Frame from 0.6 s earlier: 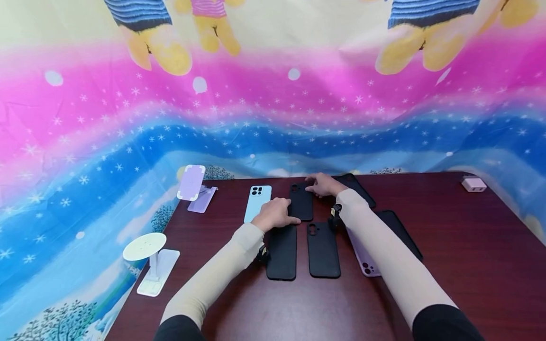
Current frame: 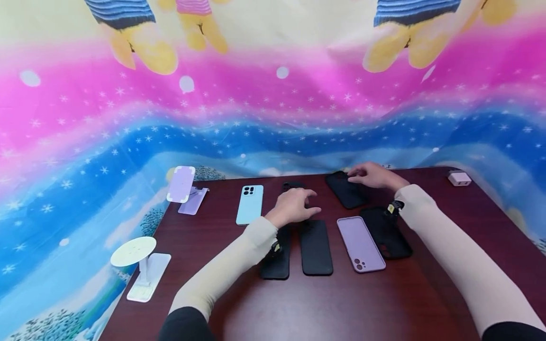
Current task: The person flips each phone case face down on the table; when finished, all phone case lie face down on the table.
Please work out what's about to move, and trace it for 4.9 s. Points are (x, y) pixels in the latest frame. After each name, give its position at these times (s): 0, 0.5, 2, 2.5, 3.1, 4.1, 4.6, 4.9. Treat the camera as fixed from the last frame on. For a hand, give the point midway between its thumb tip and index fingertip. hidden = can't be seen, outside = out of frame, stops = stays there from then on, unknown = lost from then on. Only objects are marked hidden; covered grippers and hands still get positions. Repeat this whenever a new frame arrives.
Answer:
black phone case: (346, 189) (345, 190) (331, 193) (335, 211) (338, 211) (339, 211) (331, 210) (330, 202)
left hand: (323, 202) (354, 206) (318, 217) (321, 238) (323, 241) (333, 227) (337, 231) (332, 221)
right hand: (351, 177) (350, 174) (348, 170) (349, 188) (348, 187) (344, 188) (340, 189) (344, 181)

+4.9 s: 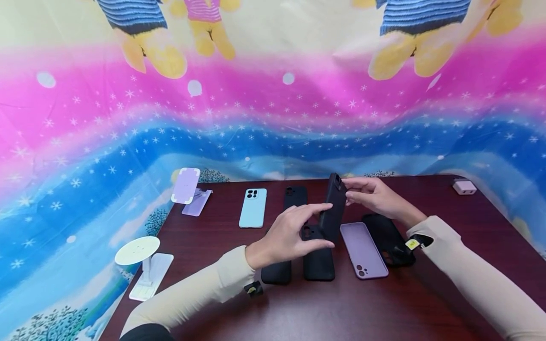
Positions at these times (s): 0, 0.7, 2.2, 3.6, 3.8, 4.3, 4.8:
lilac phone case: (363, 250) (363, 250) (363, 250) (359, 255) (358, 256) (354, 244) (344, 237)
left hand: (335, 226) (325, 211) (336, 214) (361, 290) (358, 289) (344, 272) (330, 267)
right hand: (348, 186) (352, 173) (344, 184) (359, 230) (361, 228) (367, 211) (368, 202)

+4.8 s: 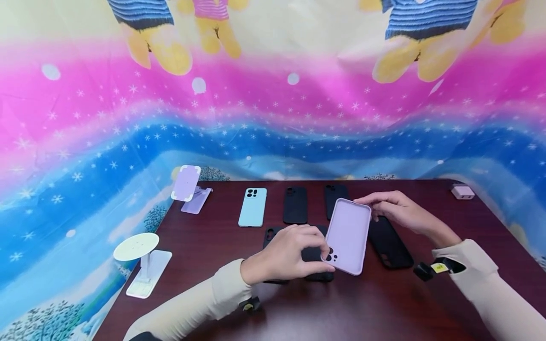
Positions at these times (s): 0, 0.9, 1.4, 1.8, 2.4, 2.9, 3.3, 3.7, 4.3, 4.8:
lilac phone case: (347, 237) (360, 238) (356, 229) (348, 229) (353, 233) (358, 237) (361, 253) stops
left hand: (331, 267) (343, 272) (350, 245) (342, 242) (344, 246) (353, 253) (358, 269) (360, 270) (359, 268) (364, 269)
right hand: (369, 204) (376, 212) (373, 208) (373, 205) (374, 203) (373, 208) (369, 226) (368, 229) (365, 231) (374, 221)

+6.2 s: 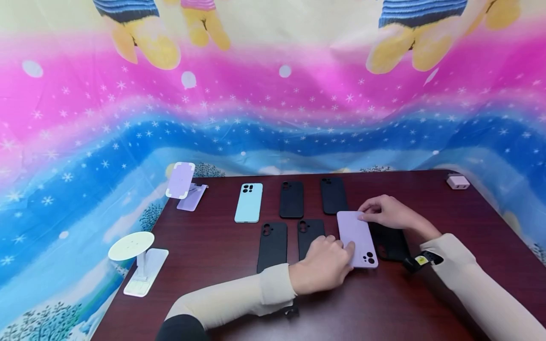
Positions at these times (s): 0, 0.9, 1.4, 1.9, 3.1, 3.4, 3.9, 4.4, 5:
lilac phone case: (357, 239) (347, 224) (353, 221) (359, 217) (360, 245) (358, 247) (354, 254) stops
black phone case: (390, 240) (390, 240) (390, 240) (390, 240) (390, 240) (390, 240) (390, 240) (389, 237) (377, 222)
left hand: (354, 257) (330, 227) (331, 220) (332, 214) (343, 225) (344, 229) (364, 235) (388, 267) (368, 243)
right hand: (363, 216) (378, 209) (382, 208) (383, 211) (376, 255) (373, 260) (401, 226) (392, 212) (395, 195)

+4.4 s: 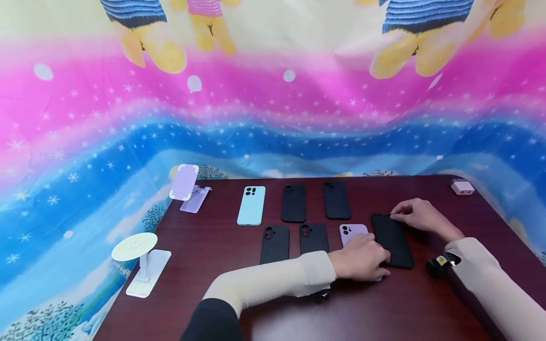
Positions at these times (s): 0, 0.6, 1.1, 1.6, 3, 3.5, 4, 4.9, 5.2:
black phone case: (392, 240) (381, 223) (348, 231) (338, 228) (336, 216) (331, 214) (325, 212) (339, 218) (343, 220)
left hand: (391, 272) (371, 247) (331, 257) (324, 252) (318, 237) (315, 231) (304, 216) (312, 195) (323, 194)
right hand: (396, 217) (398, 199) (369, 206) (364, 204) (370, 200) (368, 198) (364, 201) (371, 225) (370, 232)

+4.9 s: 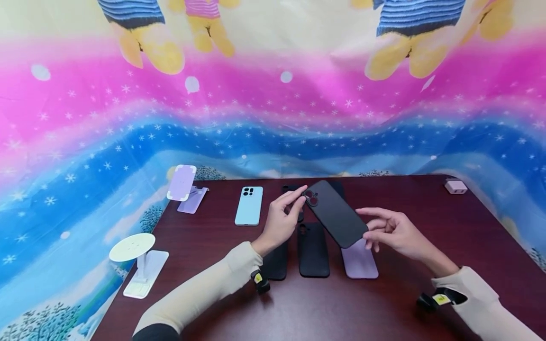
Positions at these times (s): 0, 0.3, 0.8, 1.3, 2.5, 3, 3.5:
black phone case: (336, 213) (340, 217) (349, 211) (368, 199) (374, 203) stops
left hand: (309, 194) (320, 193) (334, 189) (358, 180) (368, 188) (368, 188) (363, 184)
right hand: (367, 224) (366, 231) (369, 227) (385, 213) stops

